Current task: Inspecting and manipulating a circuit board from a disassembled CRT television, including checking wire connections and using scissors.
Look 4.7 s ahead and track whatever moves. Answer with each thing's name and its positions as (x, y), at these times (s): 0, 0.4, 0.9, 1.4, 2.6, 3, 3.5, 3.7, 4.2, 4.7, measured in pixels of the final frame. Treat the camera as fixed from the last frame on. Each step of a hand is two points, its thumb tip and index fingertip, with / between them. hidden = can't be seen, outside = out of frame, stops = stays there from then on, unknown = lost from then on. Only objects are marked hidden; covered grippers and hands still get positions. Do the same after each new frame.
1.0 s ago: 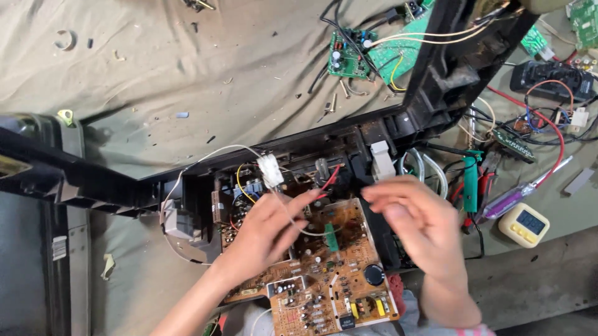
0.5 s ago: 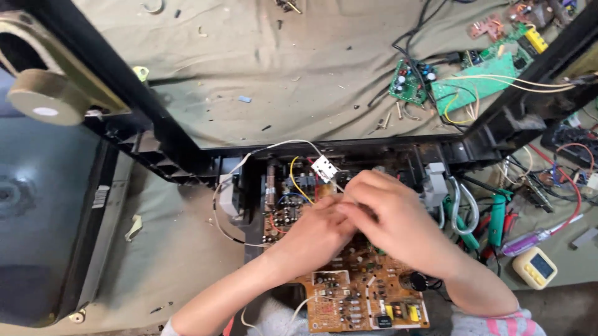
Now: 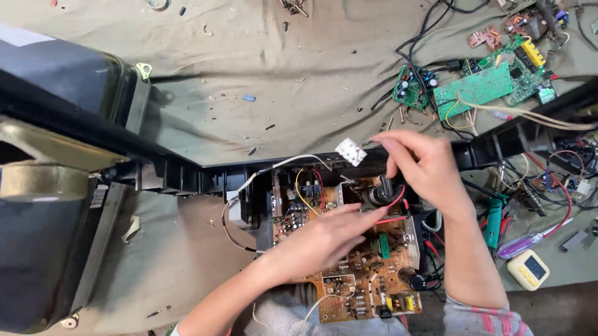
black plastic TV front frame with circuit board: (322, 161) (324, 154) (326, 148) (329, 149) (326, 148) (329, 149) (326, 154) stops
small white connector with short wires: (350, 151) (353, 148) (353, 138) (353, 139) (346, 138) (347, 137) (345, 144) (359, 154) (403, 190) (417, 195)
white cable with black band: (238, 191) (228, 199) (224, 206) (266, 219) (302, 231) (310, 211) (238, 281) (242, 282) (239, 280) (240, 277)
left hand: (360, 241)/(382, 214) (300, 166)/(295, 148) (289, 178)/(287, 164) (356, 208)/(361, 201) (305, 236)/(297, 227) (309, 195)/(317, 171) (340, 321)/(351, 315) outside/(348, 335) (315, 333)/(331, 322) (311, 324)/(324, 317)
right hand: (388, 142)/(375, 139) (399, 136)/(383, 136) (397, 129)/(385, 136) (397, 129)/(385, 135) (391, 131)/(378, 131) (391, 131)/(376, 130) (391, 138)/(376, 135) (402, 144)/(388, 140) (458, 219)/(440, 193) (416, 220)/(418, 180)

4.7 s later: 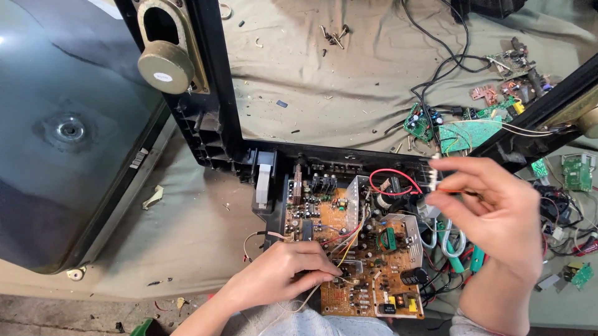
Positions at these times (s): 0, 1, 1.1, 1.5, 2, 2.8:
small white connector with short wires: (434, 175) (391, 202) (398, 203) (511, 204) hidden hidden
white cable with black band: (268, 233) (279, 186) (276, 183) (291, 178) (295, 176) (289, 161)
left hand: (329, 277)/(339, 275) (260, 202)/(252, 187) (265, 202)/(250, 183) (269, 197)/(259, 188) (273, 197)/(264, 188) (264, 184)/(258, 178)
right hand: (430, 197)/(437, 163) (399, 214)/(392, 193) (409, 216)/(403, 195) (512, 210)/(521, 199) (449, 217)/(459, 205) (432, 201)/(446, 193)

